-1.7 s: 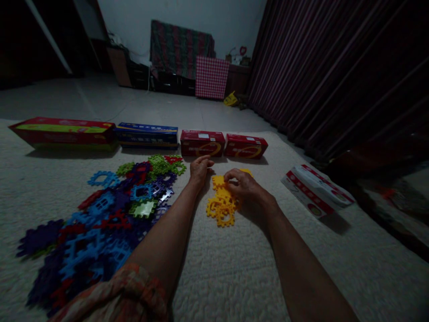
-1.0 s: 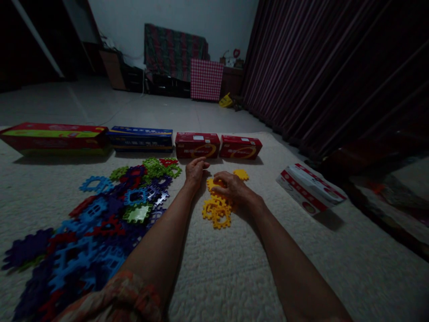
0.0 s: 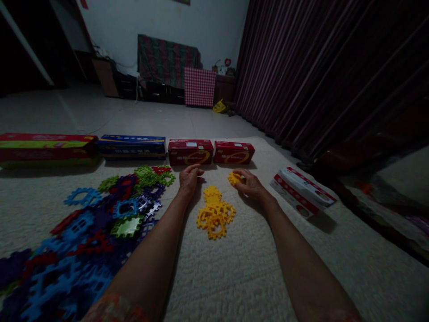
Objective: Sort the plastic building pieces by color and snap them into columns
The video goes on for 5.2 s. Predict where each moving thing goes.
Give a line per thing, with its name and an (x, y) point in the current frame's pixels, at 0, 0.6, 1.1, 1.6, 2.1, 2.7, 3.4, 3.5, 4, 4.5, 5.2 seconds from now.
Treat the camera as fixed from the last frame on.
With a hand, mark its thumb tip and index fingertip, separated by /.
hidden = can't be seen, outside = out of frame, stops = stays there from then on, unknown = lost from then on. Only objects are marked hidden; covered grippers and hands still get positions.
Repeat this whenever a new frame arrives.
yellow toothed frame piece: (228, 211) (228, 211) (228, 211) (228, 211) (226, 208) (232, 199) (236, 180) (234, 179) (234, 180) (233, 179) hidden
yellow toothed frame piece: hidden hidden hidden hidden hidden hidden (224, 209) (224, 209) (224, 209) (224, 207) (233, 181)
right hand: (236, 183)/(231, 174) (230, 183)/(231, 171) (230, 183)/(230, 172) (227, 182)/(225, 180) (230, 208)/(228, 209) (242, 204)/(235, 201) (242, 188)/(234, 176) (241, 184)/(234, 171) (240, 185)/(232, 174) (228, 197)/(225, 199) (237, 179)/(236, 182)

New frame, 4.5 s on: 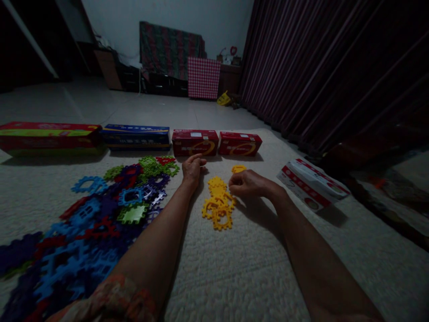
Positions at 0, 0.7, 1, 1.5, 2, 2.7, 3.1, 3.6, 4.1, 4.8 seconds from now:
yellow toothed frame piece: (229, 199) (239, 173) (240, 170) (239, 170) (239, 171) (239, 169) (239, 169) (239, 169) (239, 169) hidden
yellow solid toothed tile: hidden hidden hidden hidden (218, 190) (218, 190) (222, 184) (230, 191) (232, 187) (246, 173)
right hand: (233, 188)/(231, 191) (243, 171)/(242, 173) (247, 165)/(246, 166) (246, 166)/(246, 167) (246, 166)/(247, 168) (223, 191)/(232, 198) (227, 182)/(233, 187) (236, 199)/(236, 191) (233, 194)/(228, 180) (240, 174)/(247, 167)

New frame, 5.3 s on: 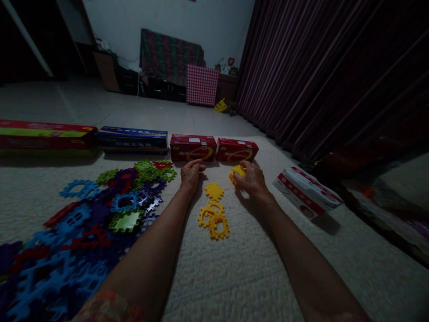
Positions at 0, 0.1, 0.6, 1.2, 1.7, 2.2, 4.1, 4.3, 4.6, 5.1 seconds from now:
yellow solid toothed tile: (238, 174) (238, 174) (239, 176) (241, 182) (241, 182) (240, 181) hidden (240, 179) (240, 179) hidden
yellow solid toothed tile: (214, 191) (214, 191) (214, 191) (214, 191) (214, 191) (214, 191) (219, 186) (222, 196) (221, 197) (228, 192)
right hand: (235, 172)/(237, 164) (235, 172)/(237, 165) (241, 176)/(244, 166) (238, 184)/(244, 173) (237, 184)/(243, 174) (238, 183)/(244, 172) (216, 193)/(220, 186) (226, 202)/(222, 191) (214, 200)/(220, 189) (222, 190)/(227, 183)

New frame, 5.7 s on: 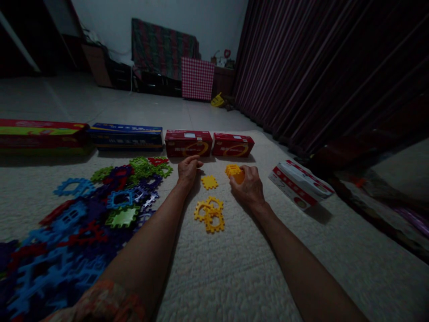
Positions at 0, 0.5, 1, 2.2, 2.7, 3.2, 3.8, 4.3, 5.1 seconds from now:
yellow solid toothed tile: (209, 182) (209, 182) (209, 182) (238, 175) (241, 179) (238, 177) (241, 181) stops
yellow toothed frame piece: (214, 222) (214, 222) (214, 222) (214, 222) (214, 222) (214, 222) (214, 221) (211, 206) (225, 197)
yellow toothed frame piece: (202, 211) (202, 211) (202, 211) (202, 211) (202, 211) (202, 211) (203, 211) (208, 203) (210, 201)
left hand: (198, 162)/(199, 157) (198, 162)/(199, 157) (199, 161)/(199, 157) (196, 160)/(196, 156) (196, 161)/(196, 156) (198, 161)/(200, 158) (193, 190)/(201, 183) (200, 193)/(209, 185) (201, 189)/(209, 184)
right hand: (232, 176)/(238, 167) (232, 175)/(238, 166) (234, 174)/(240, 165) (231, 178)/(236, 163) (237, 183)/(243, 168) (237, 186)/(232, 178) (208, 217)/(209, 198) (206, 212)/(206, 188) (225, 194)/(219, 189)

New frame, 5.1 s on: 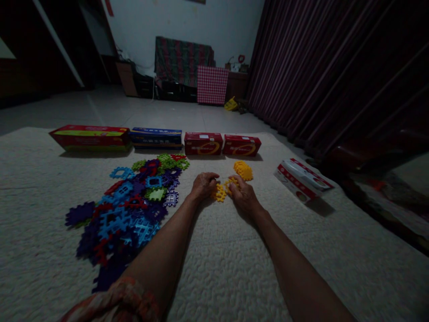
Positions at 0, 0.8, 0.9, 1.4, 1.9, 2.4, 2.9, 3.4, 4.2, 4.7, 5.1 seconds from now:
yellow toothed frame piece: (232, 185) (241, 183) (249, 177) (248, 176) (247, 177) (247, 176) hidden hidden hidden hidden hidden
yellow toothed frame piece: (220, 191) (219, 192) (219, 192) (219, 192) (219, 192) (218, 189) (234, 181) (240, 179) (249, 177) stops
left hand: (213, 180)/(219, 177) (213, 181)/(219, 177) (213, 181)/(220, 177) (213, 181)/(219, 178) (213, 180)/(219, 177) (205, 172)/(208, 166) (206, 173)/(209, 168) (206, 173)/(210, 168) (207, 173)/(210, 168) (203, 171)/(205, 166) (204, 171)/(207, 166)
right hand: (232, 184)/(227, 180) (239, 188)/(236, 175) (247, 184)/(244, 170) (250, 184)/(246, 168) (252, 184)/(246, 167) (216, 196)/(213, 186) (233, 190)/(230, 179) (238, 185)/(238, 172) (246, 178)/(253, 168) (218, 199)/(217, 189) (227, 197)/(216, 187)

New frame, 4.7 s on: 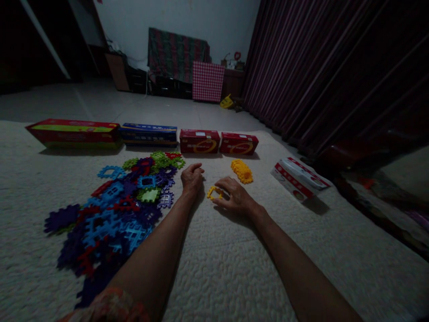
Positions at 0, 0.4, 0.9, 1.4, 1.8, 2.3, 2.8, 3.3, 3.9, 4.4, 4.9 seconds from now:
yellow toothed frame piece: (215, 193) (219, 192) (220, 188) (248, 178) (245, 176) (247, 178) stops
green toothed frame piece: hidden hidden hidden hidden hidden hidden (176, 162) (176, 162) (178, 161) (197, 175) (196, 177)
left hand: (199, 170)/(202, 165) (200, 170)/(203, 165) (201, 171)/(203, 166) (202, 171)/(204, 166) (201, 171)/(204, 165) (203, 174)/(206, 167) (166, 177)/(174, 171) (165, 163)/(167, 157) (163, 158)/(170, 152) (188, 165)/(192, 161) (178, 166)/(178, 164)
right hand: (215, 200)/(214, 189) (224, 197)/(212, 187) (218, 190)/(219, 178) (244, 178)/(251, 167) (236, 177)/(240, 167) (218, 188)/(214, 187) (200, 183)/(197, 182) (203, 179)/(199, 177) (202, 178)/(199, 176) (214, 173)/(214, 167) (195, 183)/(192, 178)

